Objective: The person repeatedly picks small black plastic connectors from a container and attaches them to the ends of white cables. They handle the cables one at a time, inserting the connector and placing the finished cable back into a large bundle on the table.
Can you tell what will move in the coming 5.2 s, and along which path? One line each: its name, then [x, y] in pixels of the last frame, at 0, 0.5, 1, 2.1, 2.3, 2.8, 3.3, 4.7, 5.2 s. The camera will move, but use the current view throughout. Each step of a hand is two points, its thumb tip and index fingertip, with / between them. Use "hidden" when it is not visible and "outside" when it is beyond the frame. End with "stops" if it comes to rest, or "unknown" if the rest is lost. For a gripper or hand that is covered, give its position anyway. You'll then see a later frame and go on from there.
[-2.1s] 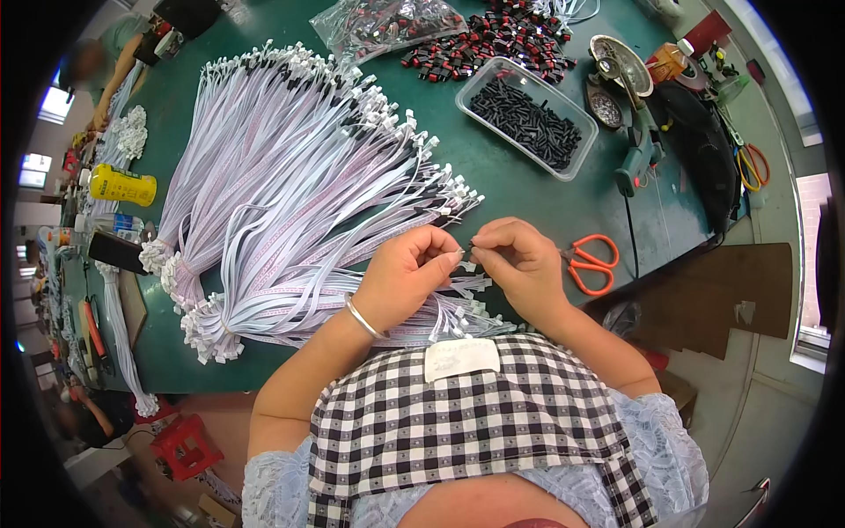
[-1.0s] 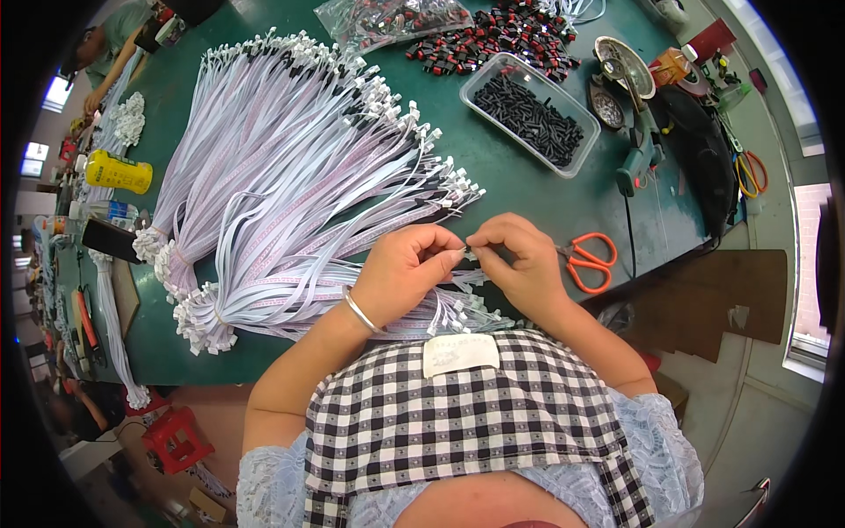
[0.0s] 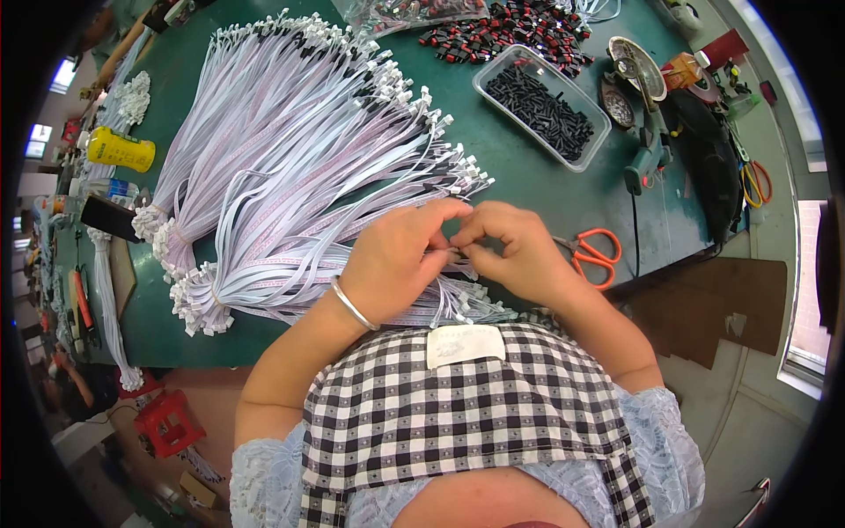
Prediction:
white ribbon cable: [449, 248] [435, 162] hidden hidden hidden hidden hidden hidden hidden
small black plastic sleeve: hidden hidden hidden [471, 219] [468, 232] [461, 226] [465, 229] [458, 244] [454, 243]
left hand: [443, 256]/[462, 212] [429, 180]/[434, 155] [423, 254]/[434, 247] [441, 241]/[440, 236] [441, 239]/[440, 234] [444, 244]/[444, 238] [444, 244]/[443, 240] [438, 255]/[441, 234] [429, 251]/[440, 220]
right hand: [470, 250]/[462, 242] [567, 121]/[559, 105] [566, 117]/[555, 108] [479, 221]/[474, 213] [476, 233]/[471, 226] [469, 236]/[465, 223] [474, 233]/[468, 222] [469, 246]/[464, 236] [471, 249]/[460, 241]

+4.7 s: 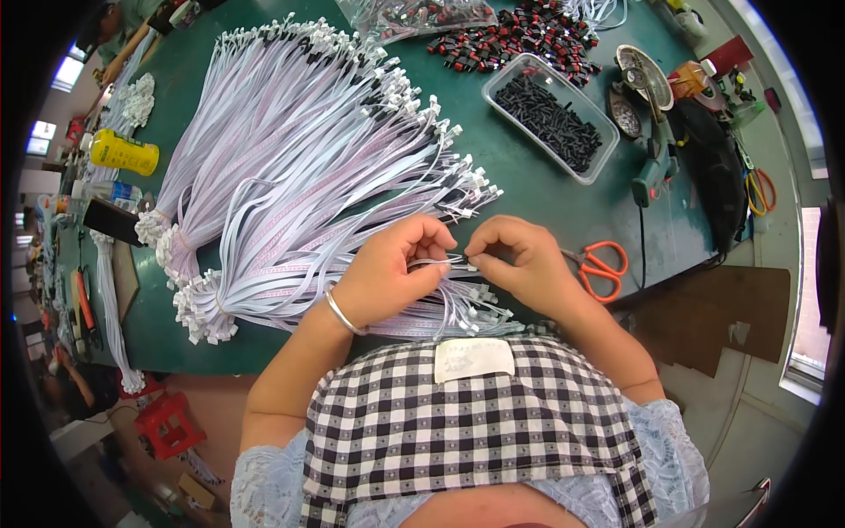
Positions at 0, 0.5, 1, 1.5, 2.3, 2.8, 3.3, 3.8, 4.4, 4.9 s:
left hand: [446, 269]/[449, 248] [437, 264]/[448, 234] [443, 269]/[445, 240] [439, 257]/[431, 252] [282, 285]/[263, 267] [287, 286]/[279, 277] [414, 297]/[431, 281] [462, 281]/[473, 272] [463, 273]/[461, 267] [471, 269]/[474, 261]
right hand: [477, 260]/[472, 250] [479, 263]/[468, 255] [470, 259]/[463, 247] [465, 251]/[461, 240] [463, 261]/[457, 251] [469, 310]/[463, 300] [502, 316]/[498, 307] [556, 129]/[557, 124] [559, 133]/[558, 125] [572, 122]/[571, 115]

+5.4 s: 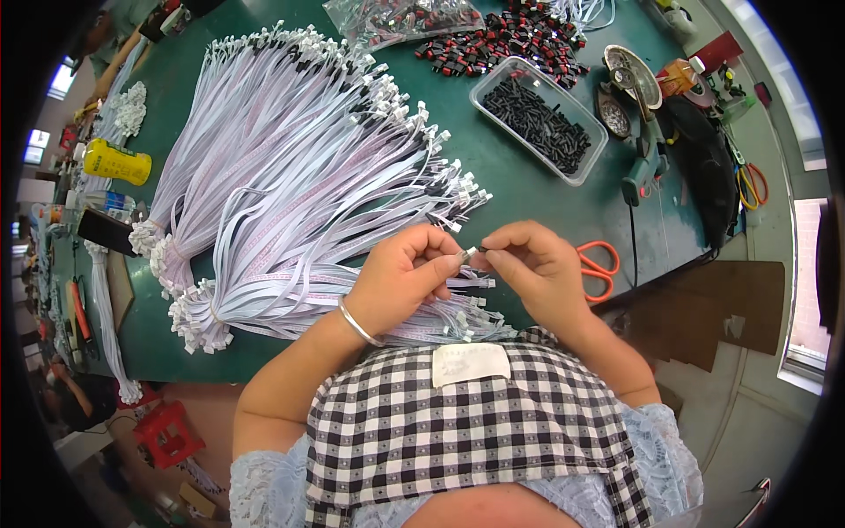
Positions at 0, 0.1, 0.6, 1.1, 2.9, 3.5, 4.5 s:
white ribbon cable: [470, 253] [471, 256] [468, 263] [467, 264] [455, 282] [420, 168] hidden
small black plastic sleeve: [482, 248] [483, 253] [474, 252] [469, 255] [456, 269] hidden hidden
left hand: [457, 263]/[455, 258] [455, 263]/[454, 258] [461, 265]/[456, 261] [458, 266]/[456, 261] [445, 290]/[457, 243] [410, 174]/[413, 163] [394, 233]/[394, 178]
right hand: [490, 259]/[484, 247] [491, 256]/[483, 247] [483, 256]/[480, 243] [477, 260]/[471, 251] [464, 274]/[467, 264] [555, 138]/[553, 123] [532, 149]/[536, 132]

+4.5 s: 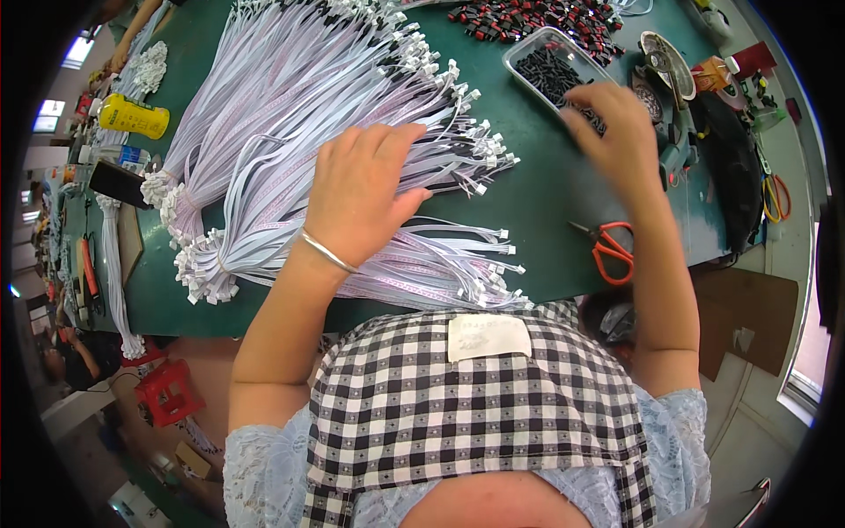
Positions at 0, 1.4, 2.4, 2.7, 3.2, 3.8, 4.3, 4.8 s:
white ribbon cable: hidden hidden hidden [489, 213] [477, 202] [464, 199] [449, 201] [453, 200]
small black plastic sleeve: hidden hidden hidden hidden hidden [567, 97] [530, 140] [479, 200]
left hand: [415, 190]/[420, 132] [415, 146]/[418, 131] [460, 245]/[473, 233] [468, 221]/[473, 208] [466, 211]/[467, 208] [460, 207]/[463, 205] [460, 210]/[465, 203] [458, 214]/[449, 205]
right hand: [565, 119]/[570, 102] [474, 160]/[481, 154] [502, 270]/[494, 241] [586, 102]/[580, 84] [573, 96]/[570, 87] [573, 91]/[579, 88] [446, 184]/[438, 175] [486, 203]/[485, 192]

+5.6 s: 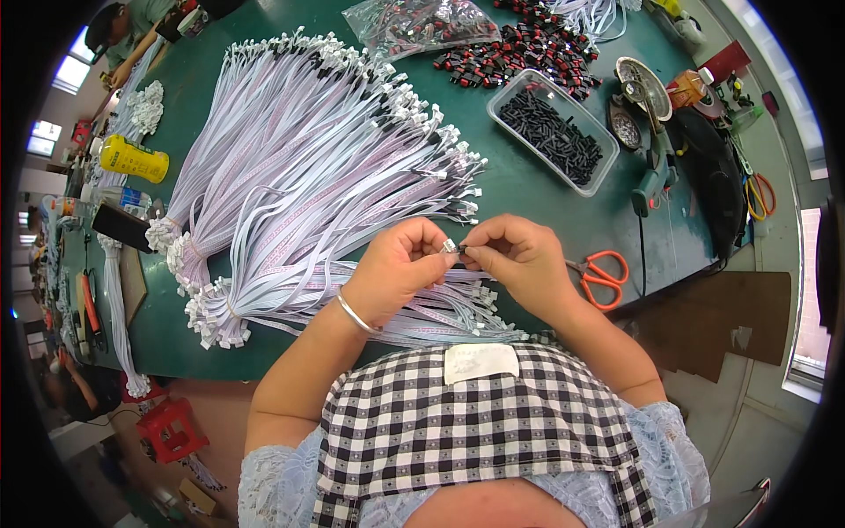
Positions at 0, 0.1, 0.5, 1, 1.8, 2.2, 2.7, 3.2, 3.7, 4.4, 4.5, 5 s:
white ribbon cable: [449, 246] [449, 246] [453, 248] [452, 249] [449, 246] [443, 242] [442, 240] [453, 242] [474, 224] stops
left hand: [454, 258]/[447, 252] [455, 259]/[448, 252] [454, 263]/[450, 253] [451, 261]/[449, 254] [450, 262]/[447, 250] [446, 256]/[444, 246] [445, 254]/[443, 245] [429, 272]/[432, 240] [443, 228]/[446, 201] [443, 270]/[447, 265] [449, 273]/[451, 268] [450, 263]/[449, 258]
right hand: [468, 254]/[468, 245] [471, 252]/[468, 245] [476, 257]/[474, 249] [476, 255]/[471, 246] [469, 250]/[468, 246] [471, 244]/[471, 235] [467, 249]/[466, 238] [461, 258]/[462, 248] [467, 233]/[466, 224] [559, 156]/[557, 146] [559, 156]/[558, 147] [569, 147]/[570, 139]

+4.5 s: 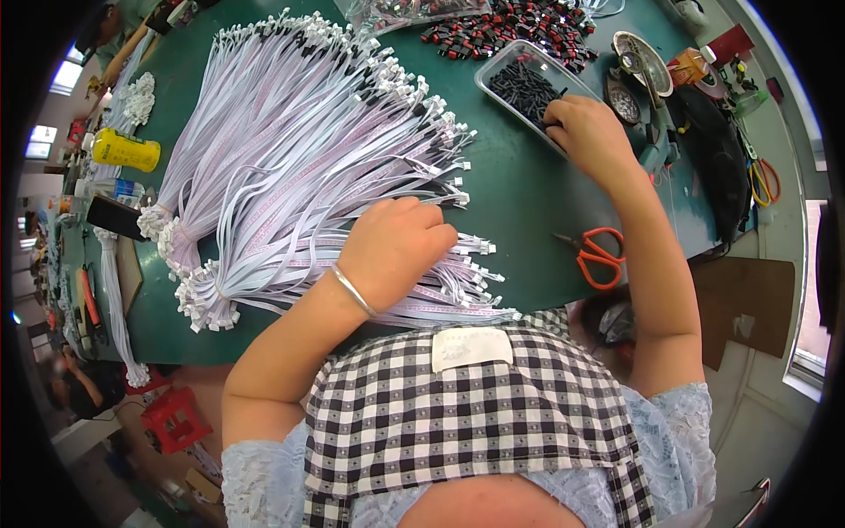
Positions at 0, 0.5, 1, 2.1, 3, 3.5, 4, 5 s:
white ribbon cable: hidden [450, 223] [447, 216] [437, 212] [444, 220] [448, 209] [455, 202] hidden
small black plastic sleeve: hidden hidden hidden [446, 217] [419, 225] [422, 223] hidden hidden
left hand: [438, 250]/[440, 245] [437, 239]/[437, 234] [434, 233]/[435, 225] [430, 228]/[433, 221] [408, 229]/[415, 202] [415, 230]/[412, 199] [415, 209]/[414, 204] [444, 241]/[460, 229]
right hand: [554, 130]/[553, 120] [563, 118]/[564, 110] [512, 330]/[503, 331] [453, 221]/[453, 214] [450, 222]/[453, 212] [440, 229]/[430, 185] [557, 124]/[554, 115] [549, 176]/[551, 168]

